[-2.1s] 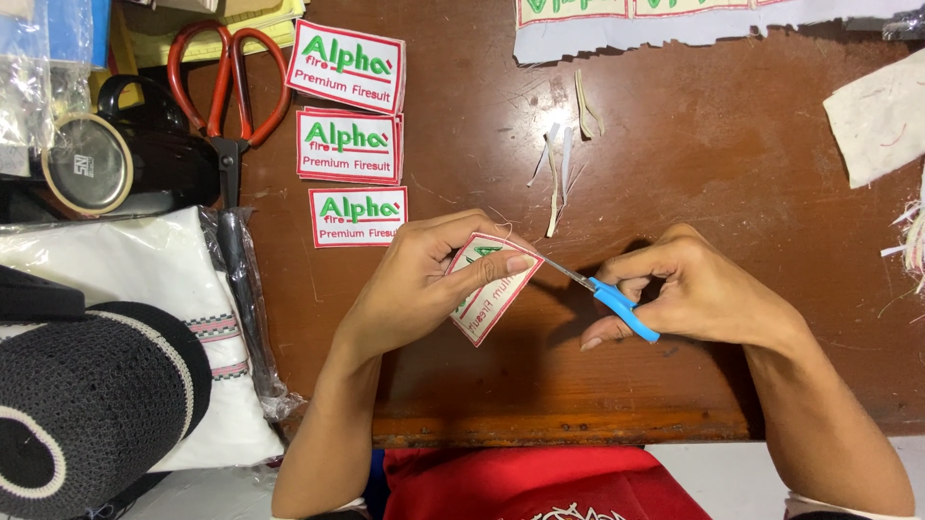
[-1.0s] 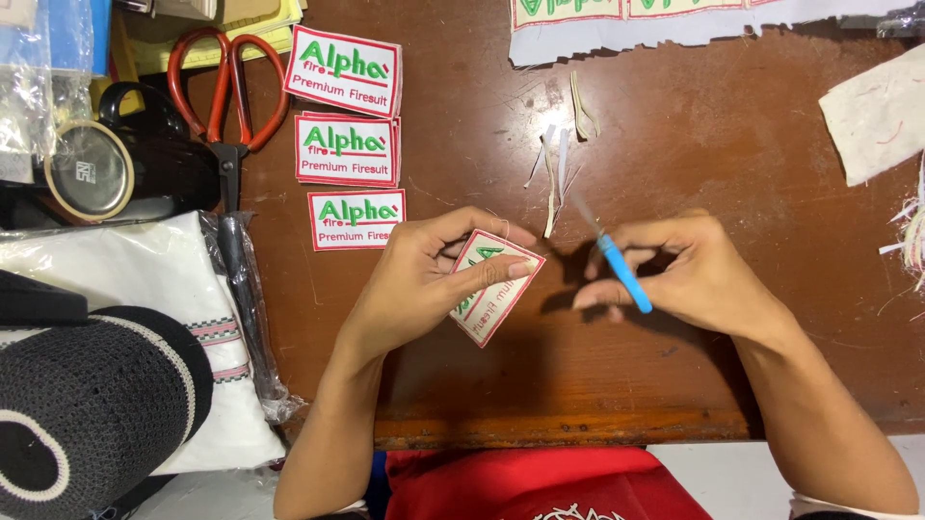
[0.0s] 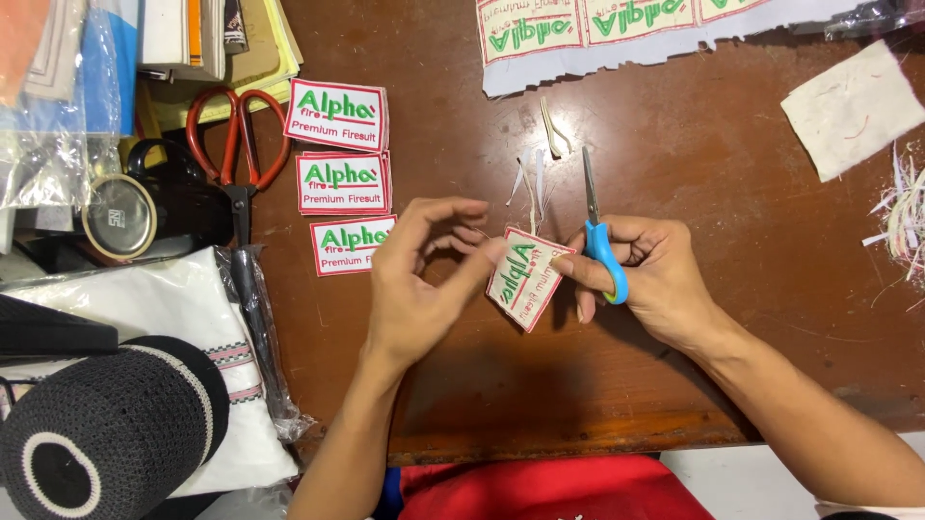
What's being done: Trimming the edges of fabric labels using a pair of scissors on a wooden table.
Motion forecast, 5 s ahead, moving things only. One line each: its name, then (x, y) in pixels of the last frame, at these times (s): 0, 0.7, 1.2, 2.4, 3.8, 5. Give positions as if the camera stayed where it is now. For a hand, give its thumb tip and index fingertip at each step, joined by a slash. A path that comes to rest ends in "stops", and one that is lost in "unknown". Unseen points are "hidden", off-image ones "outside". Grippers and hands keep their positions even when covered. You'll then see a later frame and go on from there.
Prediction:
blue-handled scissors: (596, 231) (599, 234) (598, 239) (604, 249) (604, 227) (592, 257)
embroidered Alpha fabric label: (529, 279) (544, 285) (543, 281) (521, 256) (550, 262) (513, 225)
left hand: (503, 243)/(483, 207) (516, 254)/(523, 249) (533, 260)/(520, 212) (480, 227)/(495, 234) (508, 250)/(523, 252) (480, 232)/(464, 202)
right hand: (557, 265)/(562, 263) (560, 266)/(564, 269) (561, 271)/(569, 271) (569, 307)/(584, 295) (568, 257)/(580, 257) (565, 315)/(573, 290)

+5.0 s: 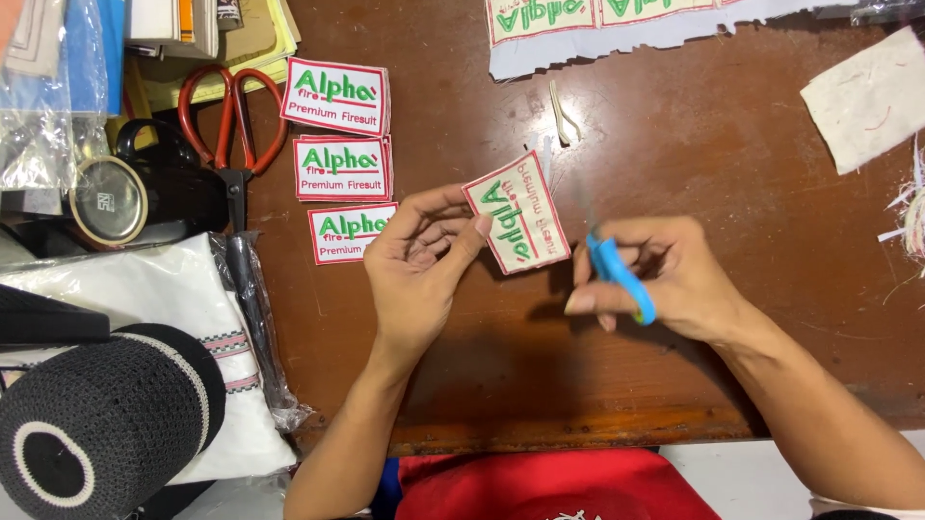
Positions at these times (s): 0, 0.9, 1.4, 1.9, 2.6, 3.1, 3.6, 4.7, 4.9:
blue-handled scissors: (600, 248) (570, 273) (580, 255) (564, 275) (569, 269) (568, 266) (549, 283) (661, 178) (717, 151)
embroidered Alpha fabric label: (519, 214) (500, 216) (512, 215) (512, 230) (504, 229) (499, 225) (519, 218) (567, 212) (610, 167)
left hand: (484, 221)/(468, 190) (499, 232)/(490, 207) (499, 226)/(489, 198) (527, 241)/(516, 203) (503, 223)/(500, 213) (495, 220)/(495, 212) (489, 211)/(500, 207) (521, 230)/(526, 222) (535, 245)/(530, 231)
right hand: (570, 308)/(580, 282) (552, 334)/(559, 318) (558, 314)/(559, 297) (532, 331)/(545, 304) (551, 331)/(557, 312) (549, 319)/(560, 307) (537, 343)/(543, 329) (606, 205)/(620, 205) (655, 168)/(668, 192)

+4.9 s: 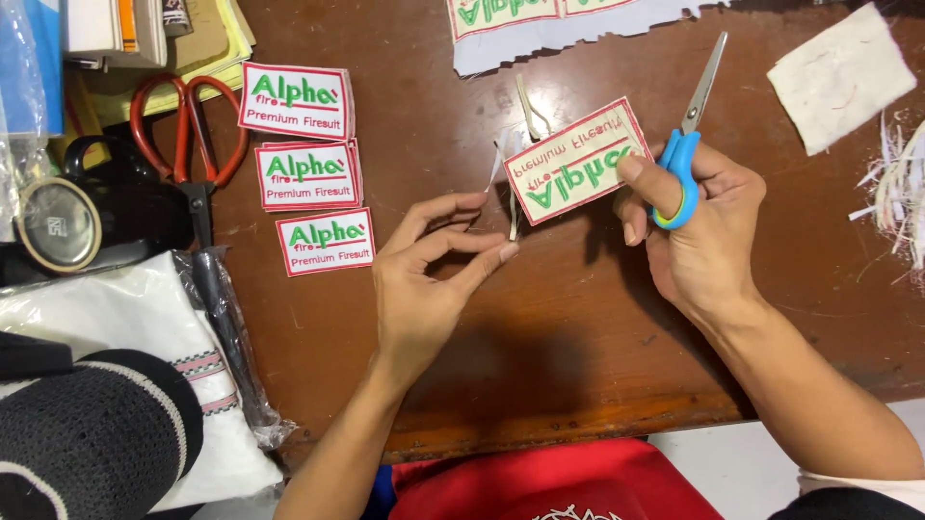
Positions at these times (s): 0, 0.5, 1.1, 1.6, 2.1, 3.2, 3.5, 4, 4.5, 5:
blue-handled scissors: (684, 140) (573, 225) (581, 216) (573, 236) (576, 229) (564, 238) (570, 228) (569, 229) (557, 259) (536, 281)
embroidered Alpha fabric label: (578, 162) (514, 278) (512, 226) (542, 225) (557, 238) (547, 242) (548, 238) (549, 236) (523, 217) (530, 218)
left hand: (507, 246)/(501, 232) (505, 254)/(493, 197) (467, 230)/(461, 208) (500, 245)/(502, 214) (510, 243)/(508, 231) (504, 243)/(504, 244) (501, 242)/(499, 241) (516, 249)/(506, 247) (468, 236)/(463, 236) (479, 241)/(466, 232)
right hand: (624, 161)/(637, 184) (538, 263)/(543, 264) (543, 244)/(551, 245) (533, 277)/(556, 173) (544, 251)/(557, 256) (533, 259)/(555, 266) (540, 252)/(564, 261) (538, 252)/(566, 263) (528, 324)/(559, 251) (522, 344)/(549, 309)

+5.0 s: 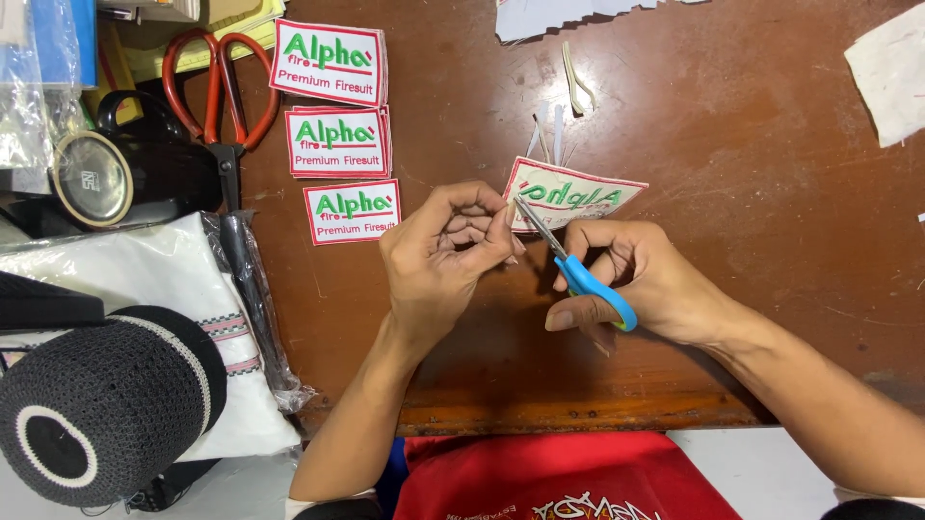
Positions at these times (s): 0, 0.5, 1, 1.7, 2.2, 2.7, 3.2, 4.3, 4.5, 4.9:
blue-handled scissors: (568, 264) (570, 257) (614, 226) (623, 199) (631, 194) (625, 210) (638, 205) (585, 260) (583, 259) (672, 177)
embroidered Alpha fabric label: (569, 196) (569, 195) (564, 192) (577, 234) (582, 226) (575, 231) (580, 227) stops
left hand: (513, 218)/(500, 207) (504, 213)/(501, 205) (509, 215)/(501, 202) (514, 216)/(511, 208) (490, 202)/(471, 212) (521, 217)/(513, 191) (518, 215)/(529, 210) (514, 221)/(517, 213) (512, 220)/(515, 212) (504, 211)/(508, 209)
right hand: (549, 328)/(579, 295) (551, 316)/(569, 287) (574, 284)/(604, 229) (583, 228)/(604, 244) (586, 223)/(605, 238) (580, 238)/(600, 245) (586, 229)/(613, 245) (567, 328)/(586, 315) (563, 325)/(591, 313) (611, 219)/(629, 171)

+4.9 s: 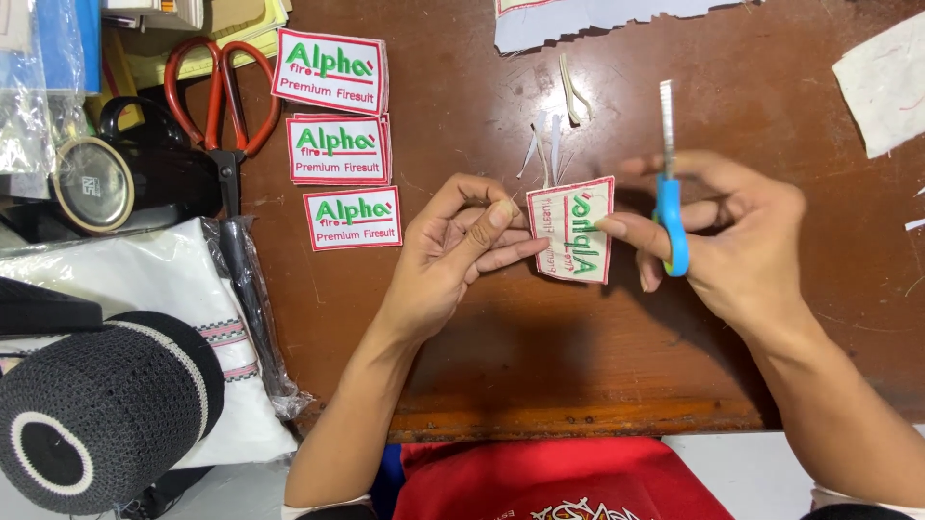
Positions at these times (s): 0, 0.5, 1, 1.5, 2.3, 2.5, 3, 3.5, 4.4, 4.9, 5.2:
blue-handled scissors: (668, 185) (710, 144) (640, 188) (631, 198) (687, 162) (724, 144) (739, 138) (655, 185) (670, 174) (660, 178) (657, 185)
embroidered Alpha fabric label: (572, 230) (622, 183) (570, 236) (528, 204) (503, 206) (510, 199) (508, 197) (551, 218) (565, 206) (560, 215) (553, 225)
left hand: (504, 217)/(507, 215) (519, 221)/(529, 216) (549, 246)/(538, 192) (516, 231)/(475, 175) (502, 214)/(498, 198) (497, 211)/(491, 199) (492, 210)/(487, 192) (511, 235)/(528, 208) (501, 233)/(509, 198) (498, 228)/(505, 208) (491, 239)/(500, 206)
right hand: (609, 226)/(626, 179) (648, 172)/(667, 195) (594, 227)/(596, 230) (589, 237)/(579, 226) (628, 191)/(637, 199) (664, 168)/(671, 180) (680, 154)/(687, 166) (605, 220)/(617, 221) (620, 208)/(632, 209) (618, 220)/(645, 240) (611, 229)/(627, 243)

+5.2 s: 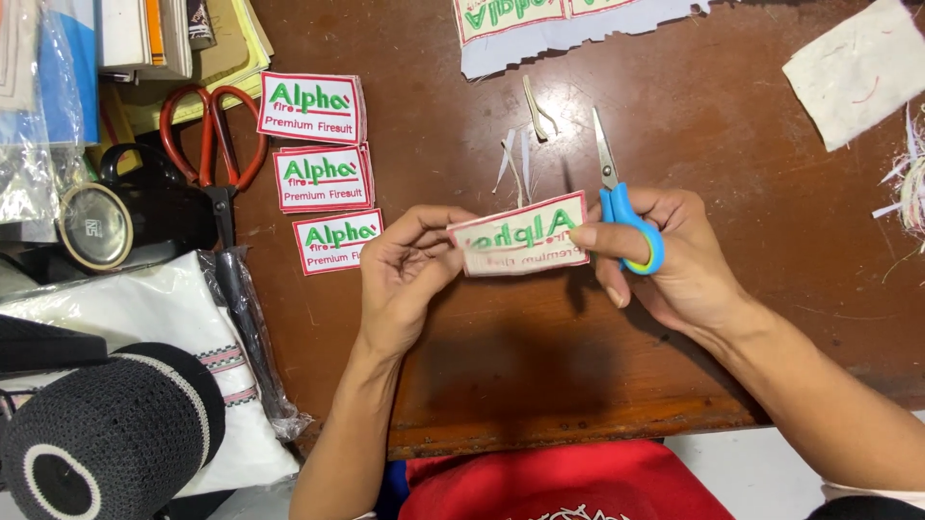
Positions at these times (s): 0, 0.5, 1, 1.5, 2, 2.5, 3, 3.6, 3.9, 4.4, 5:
blue-handled scissors: (614, 194) (592, 222) (543, 286) (547, 280) (546, 276) (546, 275) (547, 278) (546, 273) (545, 275) stops
embroidered Alpha fabric label: (520, 237) (482, 251) (504, 236) (503, 227) (511, 226) (517, 225) (506, 228) (515, 227) (510, 225) (512, 241) (486, 264)
left hand: (463, 254)/(470, 222) (481, 245)/(473, 224) (491, 241)/(470, 211) (494, 237)/(482, 210) (484, 235)/(478, 213) (480, 232)/(474, 207) (488, 237)/(481, 214) (484, 228)/(480, 208) (479, 228)/(475, 208) (477, 232)/(469, 210) (474, 239)/(476, 215)
right hand: (575, 237)/(592, 250) (551, 277)/(569, 270) (532, 350)/(542, 333) (536, 345)/(544, 329) (534, 340)/(543, 327) (533, 341)/(540, 329) (536, 343)/(546, 330) (529, 338)/(538, 323) (532, 334)/(541, 322) (540, 348)/(543, 332) (541, 342)/(545, 330)

